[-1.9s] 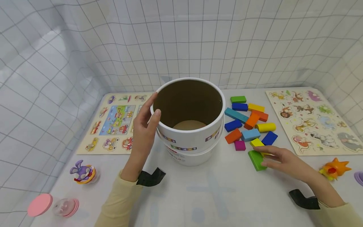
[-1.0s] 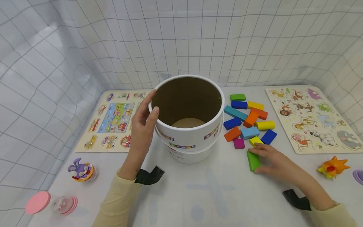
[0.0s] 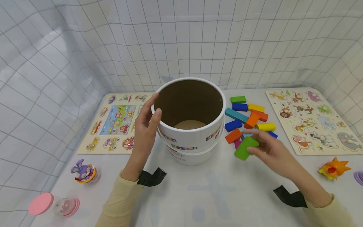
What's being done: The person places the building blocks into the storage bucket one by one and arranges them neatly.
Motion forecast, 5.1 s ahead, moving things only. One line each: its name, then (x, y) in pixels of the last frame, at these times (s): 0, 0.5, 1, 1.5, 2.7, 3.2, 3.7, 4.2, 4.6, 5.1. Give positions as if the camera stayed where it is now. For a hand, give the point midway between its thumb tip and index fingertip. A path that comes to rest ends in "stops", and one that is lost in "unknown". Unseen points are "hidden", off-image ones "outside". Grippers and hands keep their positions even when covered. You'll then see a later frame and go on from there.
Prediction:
green rectangular block: (246, 148) (196, 103) (194, 115) hidden hidden hidden hidden hidden hidden hidden
light blue rectangular block: (247, 134) (247, 134) (247, 134) (247, 134) (250, 136) (251, 129) (190, 100) (181, 113) hidden hidden
right hand: (239, 140) (191, 93) (187, 107) (195, 100) (239, 137) (243, 127) (186, 95) (175, 106) (181, 96) (247, 130)

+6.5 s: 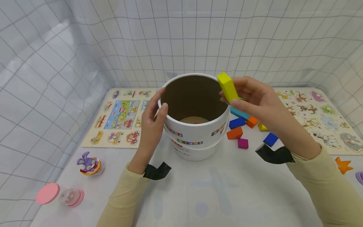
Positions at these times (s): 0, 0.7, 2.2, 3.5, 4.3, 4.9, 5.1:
yellow rectangular block: (228, 88) (194, 112) hidden hidden hidden hidden hidden
yellow cylinder block: (263, 127) hidden (266, 126) (197, 107) (187, 122) stops
right hand: (222, 96) (185, 105) (255, 126) (186, 107) (244, 110) (254, 136) (255, 138)

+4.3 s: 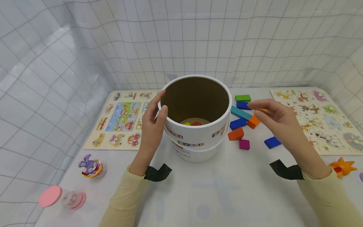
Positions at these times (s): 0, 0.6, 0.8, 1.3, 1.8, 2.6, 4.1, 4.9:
dark blue block: (273, 142) (272, 141) (272, 141) (270, 141) (256, 131) (225, 99) (191, 122) (191, 122)
right hand: (245, 111) (256, 137) (257, 139) (255, 139) (249, 128) (219, 96) (246, 139) (238, 146)

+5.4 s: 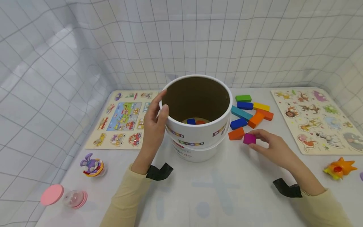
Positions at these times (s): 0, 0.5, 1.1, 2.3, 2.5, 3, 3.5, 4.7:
magenta cube block: (250, 139) (243, 101) (191, 102) hidden hidden hidden hidden hidden
orange wedge block: (236, 134) (236, 134) (236, 134) (236, 134) (236, 134) (236, 134) (237, 134) (251, 98)
right hand: (242, 140) (235, 105) (185, 105) (225, 93) (234, 107) (230, 132) (230, 135) (242, 99)

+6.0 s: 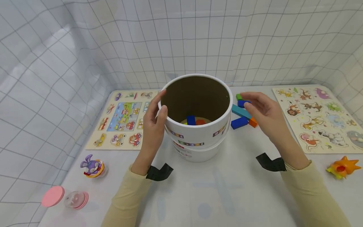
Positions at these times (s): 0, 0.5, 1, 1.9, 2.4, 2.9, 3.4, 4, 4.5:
orange rectangular block: (254, 123) (257, 119) (257, 118) (253, 105) (217, 99) (214, 101) hidden hidden hidden
right hand: (237, 101) (245, 116) (248, 118) (247, 102) (210, 98) (204, 103) (209, 103) (246, 97) (239, 111)

